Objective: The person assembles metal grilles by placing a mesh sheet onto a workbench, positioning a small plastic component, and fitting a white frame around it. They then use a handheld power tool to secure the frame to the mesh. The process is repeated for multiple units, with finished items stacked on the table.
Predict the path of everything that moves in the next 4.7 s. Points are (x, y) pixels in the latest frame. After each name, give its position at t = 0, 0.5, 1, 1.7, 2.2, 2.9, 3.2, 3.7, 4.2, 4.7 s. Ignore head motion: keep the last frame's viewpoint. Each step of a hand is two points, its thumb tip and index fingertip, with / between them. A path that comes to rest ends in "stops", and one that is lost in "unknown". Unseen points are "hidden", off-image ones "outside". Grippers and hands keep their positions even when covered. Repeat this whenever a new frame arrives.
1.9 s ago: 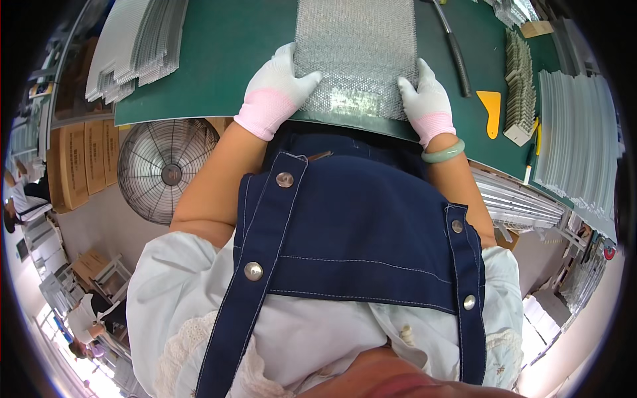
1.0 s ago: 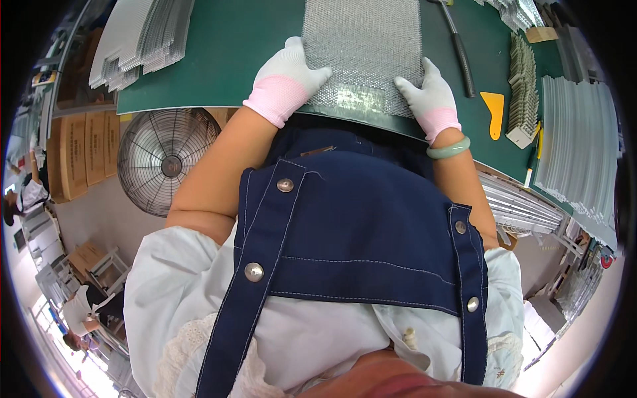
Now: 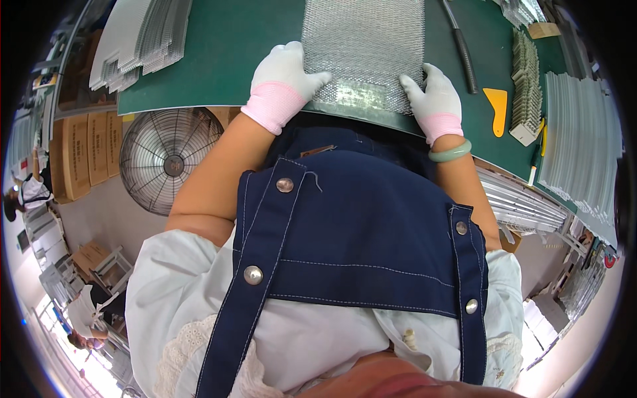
gray-green plastic latch: hidden hidden hidden hidden (402, 138) (364, 115) (358, 115) (355, 114) (352, 113) (366, 108)
left hand: (330, 75)/(296, 53) (334, 102)/(331, 82) (355, 108)/(353, 77) (325, 132)/(310, 108) (325, 101)/(331, 104) (329, 111)/(341, 109) (341, 128)/(343, 133) (336, 124)/(343, 128) (333, 121)/(342, 126) (350, 73)/(349, 45)
right hand: (400, 77)/(425, 66) (389, 98)/(406, 88) (364, 114)/(381, 82) (506, 158)/(508, 136) (413, 151)/(404, 140) (368, 132)/(361, 122) (388, 123)/(378, 118) (396, 124)/(384, 122) (394, 126)/(385, 121) (376, 136)/(361, 139)

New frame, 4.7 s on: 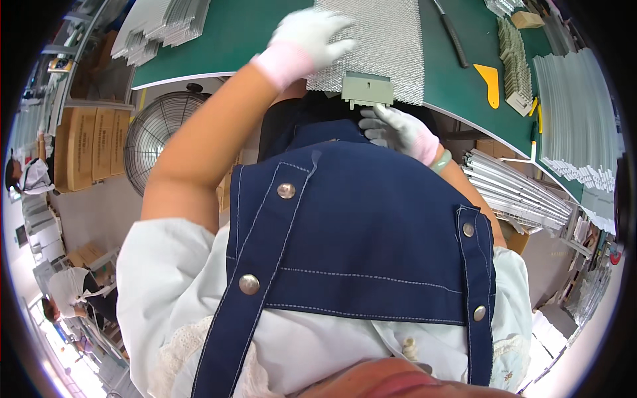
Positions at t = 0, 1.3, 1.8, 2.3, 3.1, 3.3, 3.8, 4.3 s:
silver metal mesh sheet: (368, 35) (373, 36) (371, 27) (377, 36) (389, 34) (368, 40) (371, 17) (371, 17)
gray-green plastic latch: (367, 91) (381, 99) (375, 96) (376, 100) (356, 81) (341, 91) (366, 60) (366, 60)
white metal frame strip: hidden hidden hidden hidden hidden hidden (507, 200) (457, 72)
left hand: (352, 44)/(350, 23) (376, 76)/(389, 49) outside (362, 20)/outside outside (330, 19)/outside outside outside
right hand: (378, 103)/(363, 114) (379, 109)/(369, 121) (410, 29)/(427, 24) (406, 41)/(426, 39) (478, 187)/(475, 199) (474, 184)/(470, 188) (494, 187)/(487, 183) (536, 187)/(536, 177)

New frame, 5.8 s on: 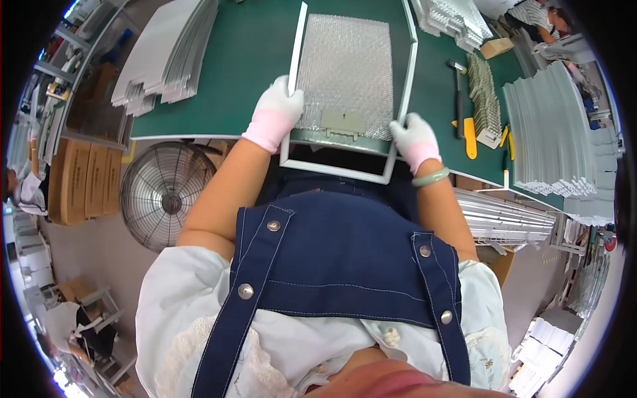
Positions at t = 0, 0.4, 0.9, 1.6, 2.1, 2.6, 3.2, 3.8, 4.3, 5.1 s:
silver metal mesh sheet: (345, 76) (345, 76) (335, 105) (350, 107) (350, 105) (349, 107) (348, 113) (347, 118) stops
gray-green plastic latch: (343, 123) (343, 123) (342, 169) (351, 165) (349, 156) (347, 156) (347, 158) (346, 165) stops
white metal frame strip: (335, 171) (345, 194) (344, 197) (347, 202) (343, 191) (341, 188) (344, 187) stops
left hand: (299, 91)/(293, 85) (294, 126)/(275, 120) (294, 148)/(289, 147) (299, 158)/(288, 157) (294, 145)/(298, 150) (296, 159)/(304, 150) (302, 150)/(306, 143) (312, 159)/(308, 143) (313, 181)/(316, 151) (311, 157)/(312, 148)
right hand: (394, 122)/(405, 126) (399, 135)/(412, 137) (393, 163)/(401, 156) (399, 170)/(405, 163) (396, 167)/(389, 167) (395, 163)/(390, 154) (391, 162)/(389, 154) (390, 160)/(383, 158) (378, 167)/(372, 164) (382, 165)/(377, 161)

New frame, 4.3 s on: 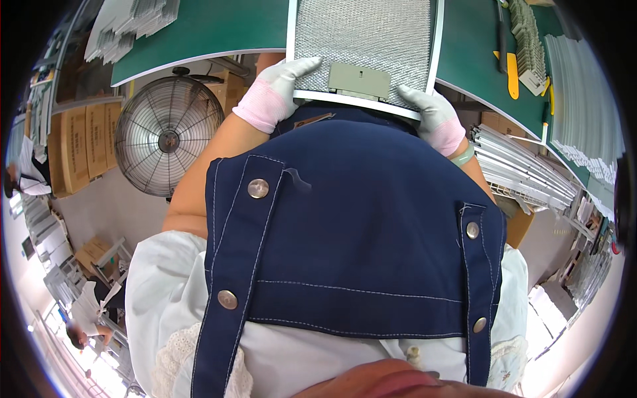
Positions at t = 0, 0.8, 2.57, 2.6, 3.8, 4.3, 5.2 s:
silver metal mesh sheet: (364, 30) (367, 32) (371, 38) (369, 38) (374, 27) (378, 18) outside
gray-green plastic latch: (359, 80) (363, 81) (372, 87) (370, 88) (369, 100) (371, 113) (376, 116)
white metal frame strip: (356, 102) (360, 101) (366, 107) (365, 107) (366, 119) (363, 132) (366, 125)
left hand: (323, 97)/(327, 62) (320, 68)/(323, 60) (328, 76)/(338, 75) (329, 76)/(339, 77) (316, 51)/(321, 56) (310, 36)/(321, 35) outside
right hand: (407, 86)/(398, 82) (411, 84)/(404, 79) (410, 99)/(400, 101) (410, 99)/(401, 101) (432, 89)/(415, 75) (441, 70)/(428, 59) (465, 78)/(456, 44)

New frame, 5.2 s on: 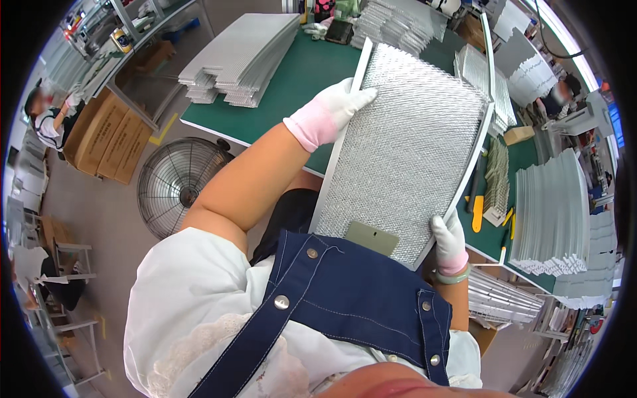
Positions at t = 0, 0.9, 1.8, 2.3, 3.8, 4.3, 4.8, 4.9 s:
silver metal mesh sheet: (403, 151) (415, 140) (408, 144) (403, 141) (408, 195) (395, 209) (385, 214) (384, 212)
gray-green plastic latch: (371, 239) (373, 244) (366, 247) (365, 244) (454, 271) (468, 261) (457, 262) (460, 255)
white metal frame strip: (363, 244) (366, 251) (360, 252) (358, 250) (467, 276) (473, 271) (461, 272) (464, 267)
left hand: (375, 93)/(377, 90) (359, 121)/(361, 111) (328, 127)/(321, 104) (346, 83)/(343, 76) (329, 218)/(331, 225) (436, 182)/(430, 165) (370, 147)/(362, 133) (365, 142)/(353, 133)
right hand: (434, 218)/(434, 195) (441, 228)/(445, 200) (435, 233)/(439, 202) (434, 231)/(438, 200) (470, 220)/(460, 198) (458, 194)/(457, 177) (444, 184)/(453, 188) (444, 181)/(450, 185)

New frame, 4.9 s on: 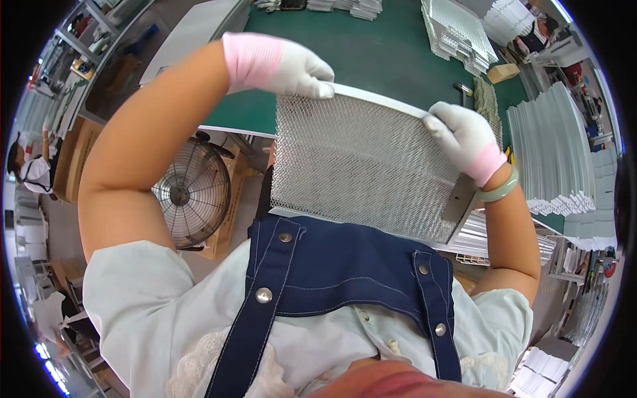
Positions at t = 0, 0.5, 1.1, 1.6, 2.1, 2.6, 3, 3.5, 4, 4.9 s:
silver metal mesh sheet: (366, 163) (379, 153) (319, 116) (316, 160) (322, 165) (326, 163) (324, 167) (388, 56) (417, 75) (383, 222)
gray-green plastic latch: (459, 199) (447, 220) (217, 169) (221, 182) (224, 190) (226, 184) (224, 181) (318, 127) (365, 127) (367, 143)
white metal frame strip: (466, 212) (451, 234) (210, 186) (208, 198) (210, 199) (212, 192) (209, 189) (310, 136) (360, 134) (367, 135)
left hand: (330, 93)/(318, 88) (297, 187)/(272, 184) (341, 47)/(329, 42) (358, 106)/(351, 86) (354, 105)/(347, 97) (372, 109)/(350, 97) (376, 122)/(362, 118) (362, 18)/(363, 3) (373, 60)/(378, 39) (329, 147)/(336, 135)
right hand: (426, 120)/(435, 124) (429, 113)/(431, 121) (374, 213)/(371, 215) (371, 97)/(388, 89) (390, 105)/(408, 100) (399, 109)/(412, 105) (403, 124)/(406, 122) (448, 121)/(451, 98) (446, 101)/(450, 72) (404, 152)/(397, 143)

